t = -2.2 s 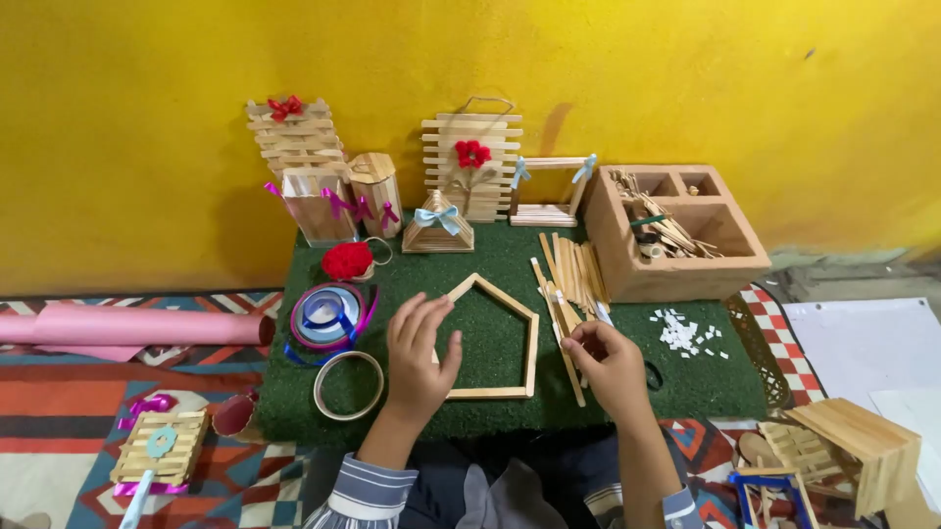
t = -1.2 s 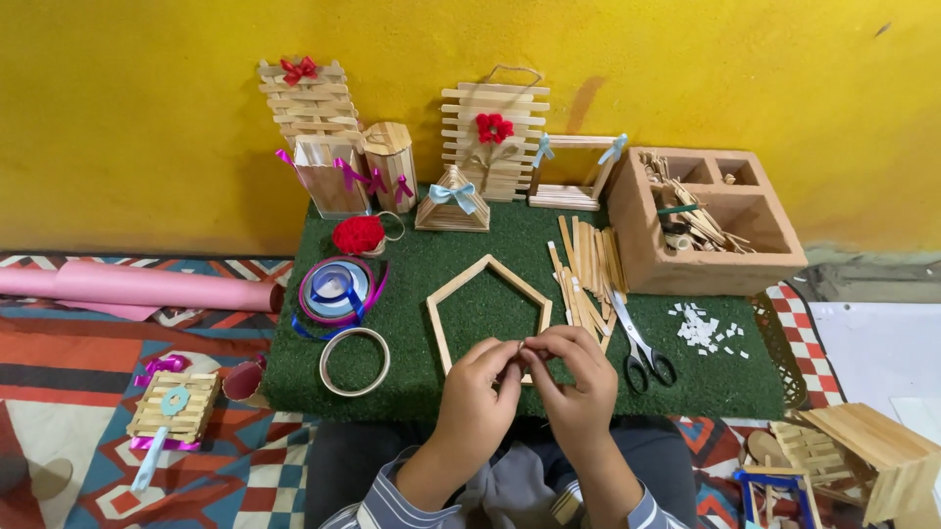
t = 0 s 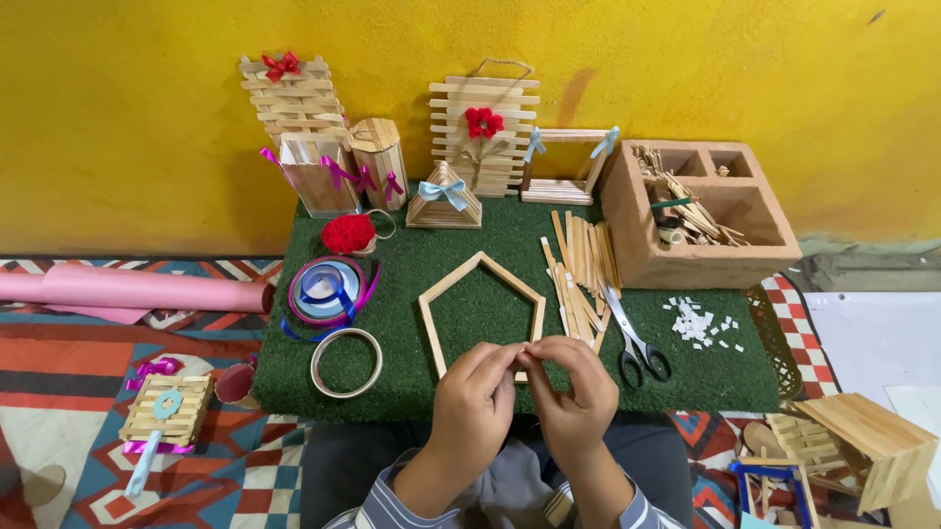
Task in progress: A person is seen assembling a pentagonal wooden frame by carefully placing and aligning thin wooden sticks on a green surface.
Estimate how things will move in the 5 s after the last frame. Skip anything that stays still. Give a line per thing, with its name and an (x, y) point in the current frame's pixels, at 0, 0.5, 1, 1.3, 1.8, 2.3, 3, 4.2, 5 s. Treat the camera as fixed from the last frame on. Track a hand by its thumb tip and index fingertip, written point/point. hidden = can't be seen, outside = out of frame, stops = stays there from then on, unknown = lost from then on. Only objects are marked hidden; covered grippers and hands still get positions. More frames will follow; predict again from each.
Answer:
right hand: (525, 354)/(528, 352) (526, 357)/(526, 353) (528, 357)/(527, 356) (531, 357)/(529, 352) (528, 357)/(529, 350) (533, 356)/(530, 355) (528, 356)/(531, 346) (533, 360)/(534, 361) (545, 361)/(536, 362)

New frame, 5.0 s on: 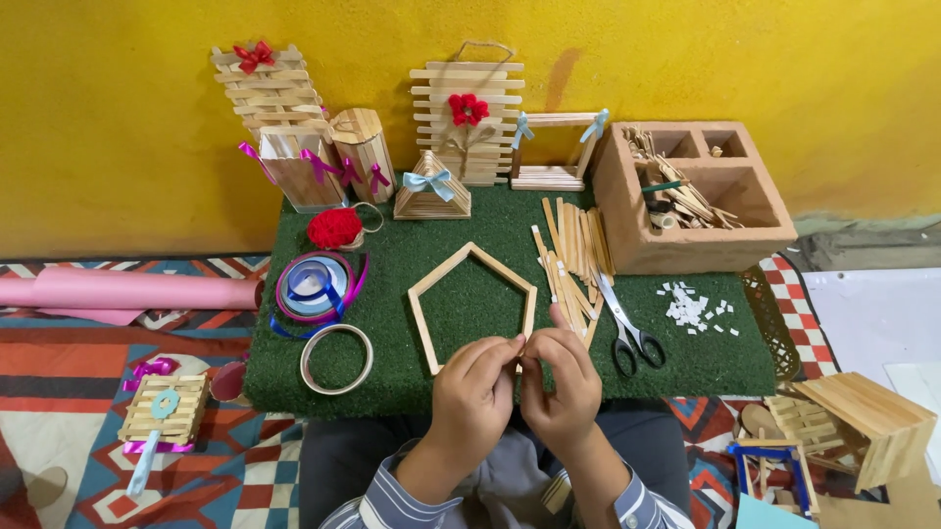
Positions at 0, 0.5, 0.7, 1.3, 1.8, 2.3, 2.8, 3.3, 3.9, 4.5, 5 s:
tan wooden craft stick: (519, 360) (451, 332) (440, 325) (474, 334) (474, 324) (475, 326) (469, 324) (480, 325) (443, 317) (461, 340) (464, 346)
left hand: (507, 352)/(521, 340) (435, 315)/(437, 311) (413, 312)/(415, 310) (454, 318)/(454, 319) (503, 344)/(508, 338) (492, 337)/(501, 334) (497, 340)/(501, 333) (501, 345)/(508, 332) (463, 341)/(470, 329) (435, 355)/(451, 325) (435, 361)/(453, 334)
right hand: (534, 353)/(526, 355) (675, 317)/(677, 318) (696, 325)/(695, 316) (523, 360)/(512, 349) (515, 369)/(516, 362) (510, 372)/(509, 361) (512, 364)/(511, 367) (518, 363)/(513, 370) (672, 319)/(669, 319) (710, 328)/(706, 319) (716, 338)/(711, 337)

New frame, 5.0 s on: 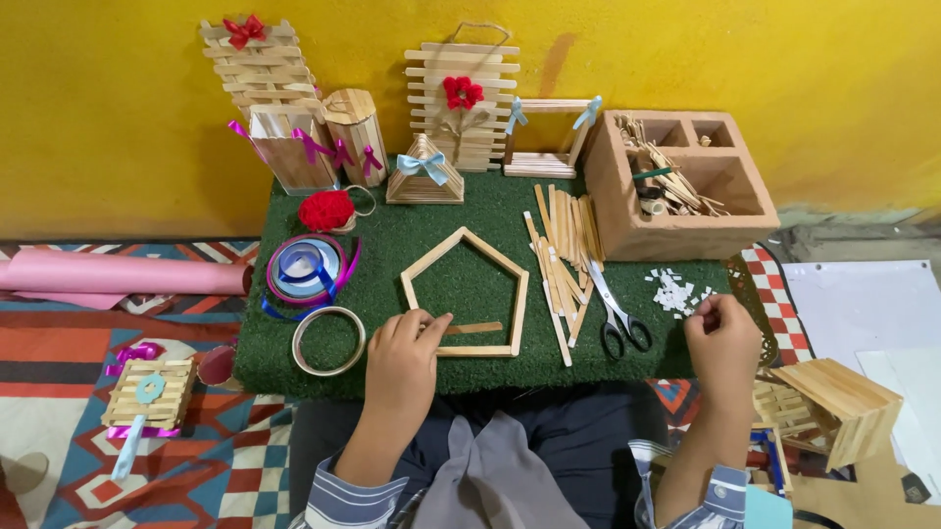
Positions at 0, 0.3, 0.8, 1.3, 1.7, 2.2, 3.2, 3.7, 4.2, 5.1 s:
tan wooden craft stick: (459, 329) (462, 330) (475, 344) (467, 351) stops
left hand: (430, 343)/(448, 317) (427, 342)/(447, 323) (445, 345)/(461, 330) (437, 371)/(436, 336) (434, 355)/(437, 349) (431, 354)/(436, 348) (428, 352)/(435, 348) (429, 353)/(436, 350) (429, 356)/(437, 352) (439, 349)/(439, 347)
right hand: (703, 323)/(699, 322) (696, 316)/(695, 314) (517, 355)/(513, 335) (515, 350)/(513, 345) (513, 355)/(512, 348) (509, 360)/(506, 348) (514, 359)/(509, 352) (514, 357)/(511, 352) (513, 360)/(515, 351) (510, 353)/(504, 347)

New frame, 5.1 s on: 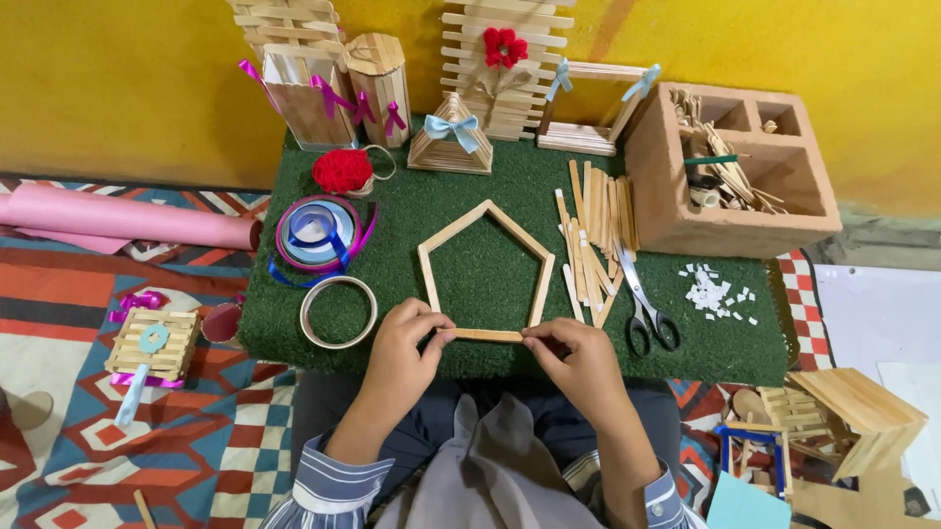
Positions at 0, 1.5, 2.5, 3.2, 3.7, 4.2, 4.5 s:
pentagonal wooden stick frame: (485, 278) (485, 278) (491, 296) stops
tan wooden craft stick: (485, 335) (486, 335) (536, 339) stops
wooden craft stick: hidden hidden (597, 266) (510, 308) (517, 306) (525, 313) (511, 307)
left hand: (453, 330)/(453, 329) (455, 332)/(456, 330) (514, 380)/(509, 358) (501, 291)/(506, 284) (515, 314)/(523, 294) (518, 322)/(531, 304) (510, 316)/(523, 300)
right hand: (527, 341)/(522, 335) (520, 343)/(521, 334) (604, 289)/(603, 299) (527, 310)/(524, 305) (530, 298)/(528, 290) (540, 308)/(539, 304) (574, 307)/(567, 307)

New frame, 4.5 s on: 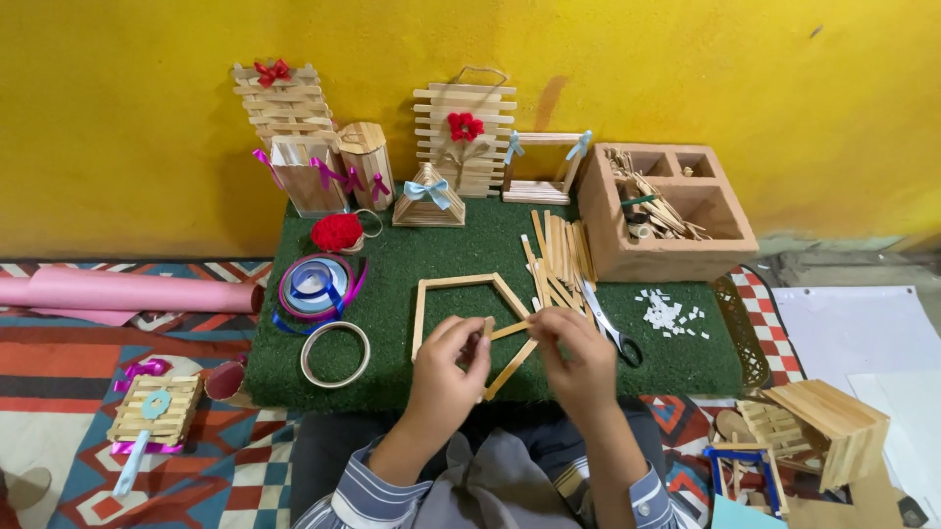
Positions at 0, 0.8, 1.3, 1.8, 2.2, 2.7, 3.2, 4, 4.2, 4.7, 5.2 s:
wooden craft stick: (485, 332) (478, 304) (451, 275) (446, 279) (448, 279) (448, 280) (455, 280) stops
wooden craft stick with white tape tip: (513, 328) (491, 333) stops
left hand: (484, 339)/(495, 325) (472, 297)/(475, 293) (439, 294)/(431, 256) (431, 290)/(429, 272) stops
right hand: (538, 327)/(531, 327) (509, 329)/(499, 312) (478, 274)/(475, 269) (472, 279)/(468, 274) (475, 280)/(469, 275) (470, 282)/(466, 274) (493, 279)/(486, 269) (492, 279)/(488, 277) (495, 279)/(488, 275) (497, 279)/(490, 274) (504, 281)/(497, 270)

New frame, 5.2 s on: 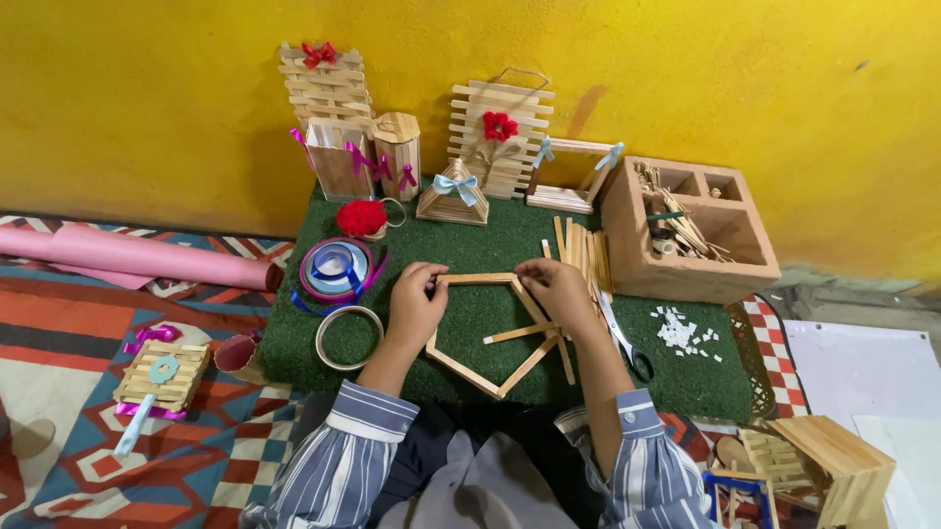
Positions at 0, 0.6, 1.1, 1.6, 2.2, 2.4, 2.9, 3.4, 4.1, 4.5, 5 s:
wooden craft stick: (476, 278) (478, 272) (479, 265) (482, 263) (468, 286) (472, 288) (473, 291) (486, 307) (484, 306) (480, 297) (486, 297)
left hand: (443, 283)/(447, 272) (445, 284)/(448, 273) (446, 285)/(448, 269) (482, 287)/(474, 265) (495, 298)/(500, 289) (498, 300)/(503, 290) (497, 303)/(504, 296) (506, 316)/(514, 304) (506, 305)/(503, 307) (508, 306)/(503, 306) (511, 307)/(512, 303)
right hand: (524, 283)/(517, 271) (515, 269)/(515, 267) (519, 260)/(515, 258) (519, 289)/(517, 284) (516, 323)/(507, 321) (517, 322)/(509, 324) (526, 318)/(514, 327) (516, 334)/(507, 337) (525, 320)/(521, 319) (526, 322)/(520, 324) (519, 326)/(517, 323)

